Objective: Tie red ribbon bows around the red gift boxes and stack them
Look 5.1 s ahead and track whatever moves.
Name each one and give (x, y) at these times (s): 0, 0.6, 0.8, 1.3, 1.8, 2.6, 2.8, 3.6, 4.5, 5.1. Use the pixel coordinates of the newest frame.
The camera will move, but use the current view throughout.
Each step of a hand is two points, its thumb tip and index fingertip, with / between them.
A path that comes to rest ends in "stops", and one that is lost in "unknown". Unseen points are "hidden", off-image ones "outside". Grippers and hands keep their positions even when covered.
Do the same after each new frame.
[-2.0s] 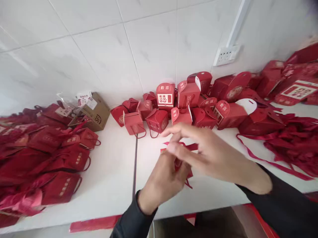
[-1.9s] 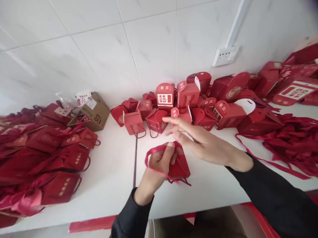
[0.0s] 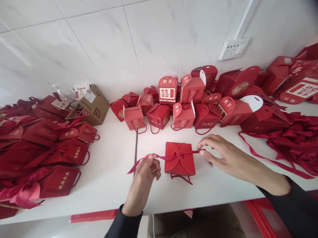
red satin ribbon: (177, 155) (177, 151) (178, 151) (178, 153) (176, 153) (176, 149) stops
left hand: (153, 156)/(158, 162) (171, 145)/(167, 140) (171, 141)/(165, 136) (166, 150)/(168, 143) (161, 141)/(163, 143) (181, 152)/(182, 144) (173, 144)/(178, 145) (180, 149)/(178, 139) (173, 147)/(169, 152) (171, 149)/(164, 155)
right hand: (200, 151)/(199, 151) (189, 150)/(186, 152) (186, 150)/(182, 152) (191, 146)/(187, 148) (191, 144)/(188, 146) (184, 146)/(181, 146) (188, 146)/(186, 144) (183, 144)/(180, 149) (192, 145)/(188, 149) (183, 147)/(184, 150)

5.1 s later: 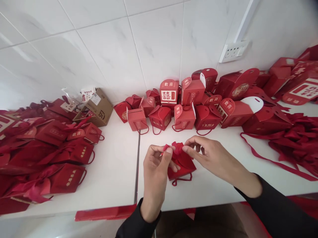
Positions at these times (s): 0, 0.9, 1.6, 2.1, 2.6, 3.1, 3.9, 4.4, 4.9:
red satin ribbon: (177, 149) (173, 151) (176, 156) (175, 156) (177, 154) (177, 153) (179, 153) (178, 154) (177, 156)
left hand: (171, 147)/(165, 154) (167, 145)/(162, 149) (182, 157)/(186, 158) (183, 155)/(184, 164) (180, 152)/(182, 166) (176, 147)/(181, 162) (182, 154)/(180, 157) (175, 155)/(177, 150) (172, 158)/(179, 150)
right hand: (184, 146)/(185, 149) (183, 152)/(179, 155) (181, 154)/(175, 155) (180, 155)/(174, 155) (182, 147)/(176, 143) (183, 148)/(176, 142) (184, 151)/(179, 148) (180, 153)/(173, 148) (178, 151)/(180, 160)

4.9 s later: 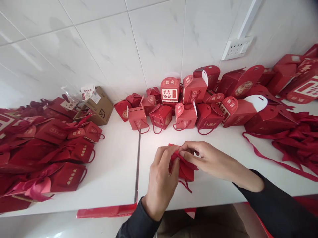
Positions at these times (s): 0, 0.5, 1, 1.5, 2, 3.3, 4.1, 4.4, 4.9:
left hand: (173, 157)/(180, 149) (170, 158)/(172, 152) (166, 160)/(169, 163) (171, 162)/(171, 154) (170, 167)/(171, 151) (172, 169)/(172, 155) (170, 174)/(172, 157) (170, 176)/(172, 159) (163, 162)/(166, 156)
right hand: (179, 151)/(181, 160) (181, 149)/(183, 156) (188, 147)/(191, 154) (186, 147)/(182, 146) (190, 144)/(188, 147) (180, 159)/(178, 162) (190, 141)/(189, 144) (190, 140)/(189, 145) (194, 143)/(194, 139)

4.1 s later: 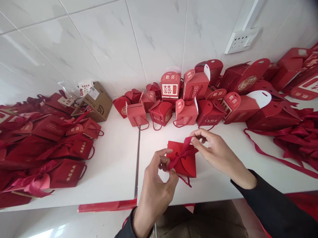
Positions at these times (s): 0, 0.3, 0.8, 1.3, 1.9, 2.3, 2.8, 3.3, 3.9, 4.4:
red satin ribbon: (181, 154) (182, 155) (181, 154) (180, 154) (180, 159) (181, 159) (184, 160) (183, 159) (188, 159) (182, 157)
left hand: (170, 171)/(172, 154) (170, 172)/(172, 156) (163, 159)/(166, 153) (169, 161)/(172, 163) (172, 156)/(177, 150) (167, 154)/(173, 150) (167, 150)/(171, 143) (175, 151)/(174, 141) (177, 152)/(182, 146) (163, 141)/(164, 146)
right hand: (190, 138)/(189, 141) (190, 136)/(190, 142) (195, 139)/(195, 135) (181, 173)/(177, 166) (181, 179)/(184, 173) (187, 168)/(188, 172) (192, 161)/(192, 160) (188, 172)/(182, 168) (202, 172)/(199, 171) (205, 168)/(202, 167)

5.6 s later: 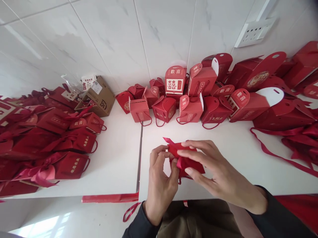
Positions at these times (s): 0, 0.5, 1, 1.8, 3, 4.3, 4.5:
red satin ribbon: (178, 157) (179, 157) (183, 159) (191, 162) (192, 163) (190, 160) (188, 163)
left hand: (172, 159)/(175, 160) (172, 161)/(175, 162) (169, 161)/(173, 164) (172, 148)/(173, 148) (181, 169)/(186, 160) (180, 156)/(183, 158) (178, 154)/(181, 158)
right hand: (190, 163)/(180, 156) (187, 171)/(188, 175) (196, 164)/(200, 170) (210, 160)/(206, 150) (217, 168)/(213, 155) (195, 176)/(191, 179) (198, 175)/(196, 182)

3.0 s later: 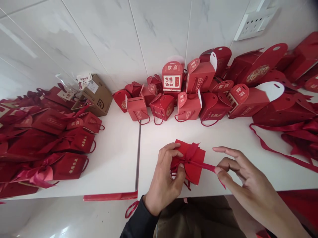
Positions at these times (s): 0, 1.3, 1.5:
left hand: (179, 167)/(184, 158) (178, 154)/(181, 156) (176, 153)/(179, 157)
right hand: (215, 165)/(211, 152) (193, 174)/(189, 178) (196, 173)/(194, 180)

